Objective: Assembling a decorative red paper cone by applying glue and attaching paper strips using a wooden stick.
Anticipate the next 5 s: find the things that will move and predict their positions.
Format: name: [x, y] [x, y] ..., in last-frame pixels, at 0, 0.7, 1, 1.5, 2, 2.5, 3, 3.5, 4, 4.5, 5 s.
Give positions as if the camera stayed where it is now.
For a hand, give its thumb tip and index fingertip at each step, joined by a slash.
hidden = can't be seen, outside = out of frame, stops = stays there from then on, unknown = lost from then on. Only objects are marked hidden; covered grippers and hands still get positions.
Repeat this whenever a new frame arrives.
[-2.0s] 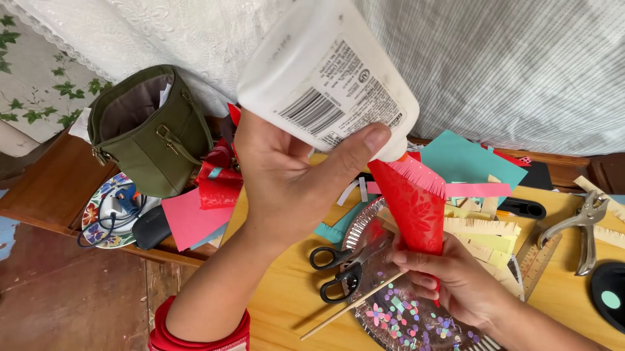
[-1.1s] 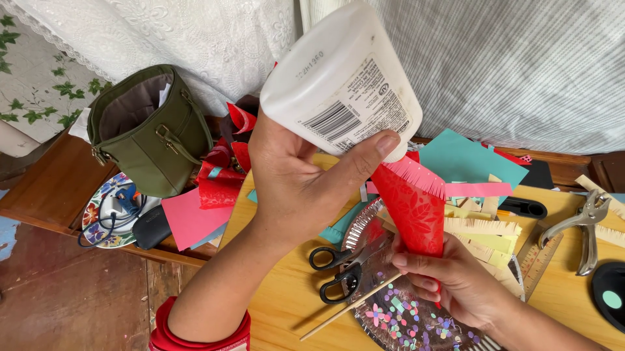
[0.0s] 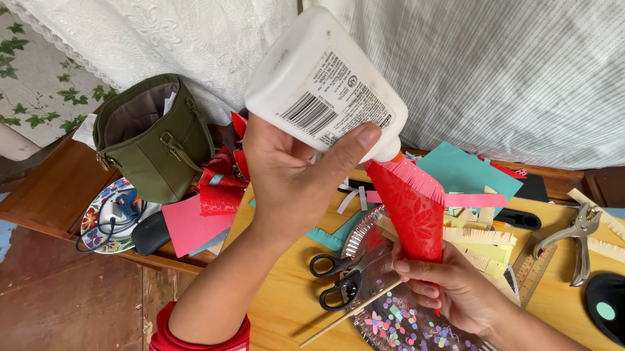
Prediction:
white glue bottle with orange nozzle: [328, 88] [333, 89] [330, 89] [318, 83] [323, 87] [317, 88] [306, 75] [313, 78] [319, 81] [303, 75] [309, 76]
red paper cone with pink fringe: [413, 216] [414, 218] [414, 218] [414, 213] [414, 213] [414, 214] [413, 206] stops
left hand: [370, 133]/[327, 72] [376, 137]/[328, 73] [374, 137]/[322, 73] [363, 130]/[312, 69] [367, 132]/[317, 69] [365, 130]/[317, 72] [350, 112]/[310, 61] [355, 113]/[315, 57] [360, 116]/[318, 58] [347, 110]/[299, 58] [354, 112]/[311, 58]

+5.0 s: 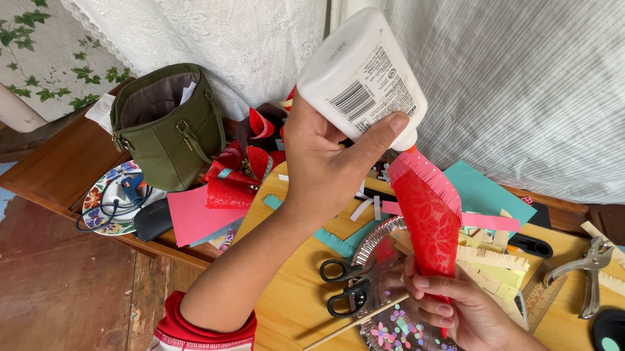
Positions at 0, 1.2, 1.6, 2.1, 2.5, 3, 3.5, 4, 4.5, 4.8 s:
white glue bottle with orange nozzle: [364, 81] [346, 158] [347, 169] [356, 192] stops
red paper cone with pink fringe: [430, 219] [497, 193] [512, 189] [518, 186] [560, 198] [550, 217] [507, 211] [487, 208] [485, 203] [486, 196]
thin wooden stick: [357, 322] [357, 322] [357, 322] [357, 322] [357, 322] [357, 322] [407, 299] [363, 345] [397, 275] [402, 267]
left hand: [400, 121]/[363, 65] [352, 164]/[359, 173] [350, 195]/[351, 193] [355, 209]/[364, 200] [399, 267]/[399, 253] [427, 303]/[417, 302] [376, 302]/[383, 309] [400, 312]/[387, 316] [409, 298]/[407, 293] [402, 298]/[400, 293]
right hand: [416, 285]/[411, 274] [454, 249]/[449, 228] [463, 247]/[458, 226] [469, 241]/[465, 221] [536, 230]/[504, 202] [549, 234]/[508, 191] [486, 242]/[471, 220] [463, 244]/[460, 239] [452, 245]/[447, 211] [444, 247]/[448, 223]

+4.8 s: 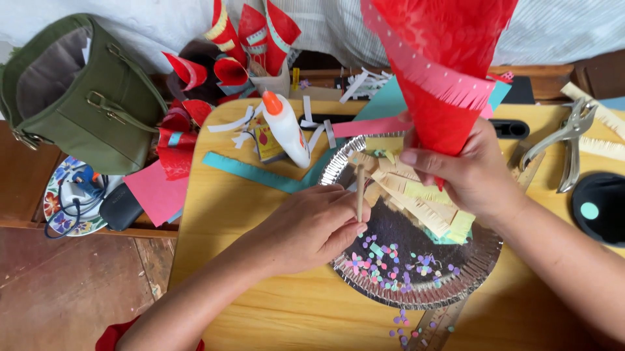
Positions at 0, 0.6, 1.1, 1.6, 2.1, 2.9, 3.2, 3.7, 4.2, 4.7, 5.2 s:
red paper cone with pink fringe: [441, 83] [424, 100] [417, 77] [462, 74] [444, 82] [435, 84] [439, 81] [457, 72] [454, 67] [446, 74] [444, 94]
thin wooden stick: [360, 193] [202, 260] [144, 252] [292, 241] [325, 238] [323, 236] [306, 216] [295, 131] [295, 113] [300, 153] [329, 209]
left hand: [364, 226]/[361, 221] [320, 184]/[312, 171] [300, 151]/[291, 137] [381, 168]/[378, 163] [386, 168]/[392, 171] [389, 164]/[392, 166] [384, 157]/[385, 153] [364, 137]/[365, 126] [357, 132]/[361, 131] [395, 194]/[401, 190] [389, 238]/[390, 240]
right hand: [402, 159]/[403, 129] [396, 172]/[396, 168] [415, 147]/[401, 126] [410, 148]/[410, 144] [399, 157]/[400, 123] [399, 163]/[419, 158] [399, 155]/[422, 159] [409, 141]/[415, 104] [437, 142]/[431, 119] [416, 137]/[440, 116] [416, 134]/[425, 123]

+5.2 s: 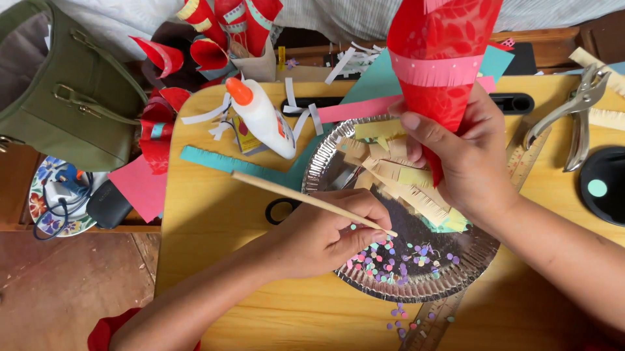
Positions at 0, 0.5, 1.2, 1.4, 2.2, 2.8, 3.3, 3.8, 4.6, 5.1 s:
red paper cone with pink fringe: [437, 66] [410, 91] [392, 131] [396, 132] [394, 137] [392, 135] [392, 136] [391, 134] [401, 127] [401, 127]
thin wooden stick: [314, 203] [302, 198] [311, 241] [316, 251] [352, 273] [360, 273] [360, 272] [355, 271] [246, 256] [295, 262]
left hand: [380, 230]/[382, 233] [347, 233]/[346, 237] [347, 237]/[348, 243] [350, 234]/[352, 243] [375, 236]/[389, 218] [382, 225]/[391, 205] [385, 226]/[391, 204] [379, 224]/[389, 203] [345, 215]/[347, 218] [340, 212]/[332, 223]
right hand: [407, 115]/[417, 101] [380, 147]/[385, 141] [379, 196]/[382, 180] [381, 200]/[386, 179] [392, 203]/[384, 157] [390, 204]/[380, 160] [390, 205]/[378, 157] [390, 205]/[382, 164] [387, 197]/[388, 175] [388, 197]/[390, 184]

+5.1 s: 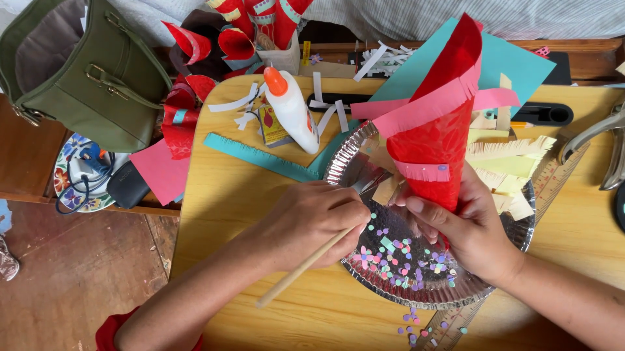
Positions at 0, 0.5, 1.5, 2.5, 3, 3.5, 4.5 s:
red paper cone with pink fringe: [433, 132] [433, 131] [429, 135] [428, 135] [428, 136] [434, 136] [490, 115]
thin wooden stick: [312, 259] [284, 280] [358, 270] [354, 273] [355, 272] [333, 274] [346, 226]
left hand: [362, 214]/[353, 224] [368, 211]/[358, 221] [401, 218]/[404, 207] [393, 214]/[396, 210] [395, 217]/[399, 210] [389, 212]/[388, 218] [404, 244]/[397, 240]
right hand: [412, 203]/[415, 189] [411, 204]/[411, 187] [410, 205]/[409, 184] [410, 210]/[410, 186] [411, 209]/[410, 186] [420, 205]/[410, 199] [462, 190]/[438, 188]

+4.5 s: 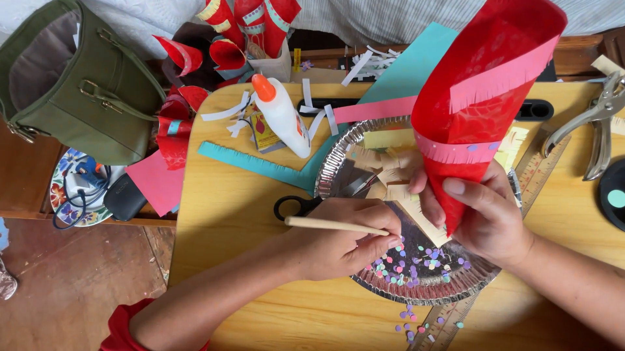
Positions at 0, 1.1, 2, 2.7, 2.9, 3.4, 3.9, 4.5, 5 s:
red paper cone with pink fringe: [471, 112] [452, 121] [420, 150] [443, 132] [464, 106] [469, 107] [478, 103] [412, 149] [410, 150]
thin wooden stick: [340, 226] [283, 255] [321, 274] [272, 273] [279, 239] [310, 228] [307, 250] [282, 275] [280, 271]
left hand: [396, 241]/[390, 237] [383, 225]/[385, 212] [380, 219]/[386, 215] [371, 229]/[368, 214] [381, 223]/[380, 215] [370, 224]/[365, 231] [378, 227]/[373, 230] [365, 210]/[363, 206] [365, 209]/[364, 202]
right hand: [449, 185]/[426, 185] [435, 195]/[409, 198] [410, 219]/[401, 220] [447, 203]/[431, 203] [463, 183]/[449, 181] [426, 196]/[425, 175] [427, 200]/[426, 180] [393, 226]/[393, 216] [395, 228]/[389, 220]

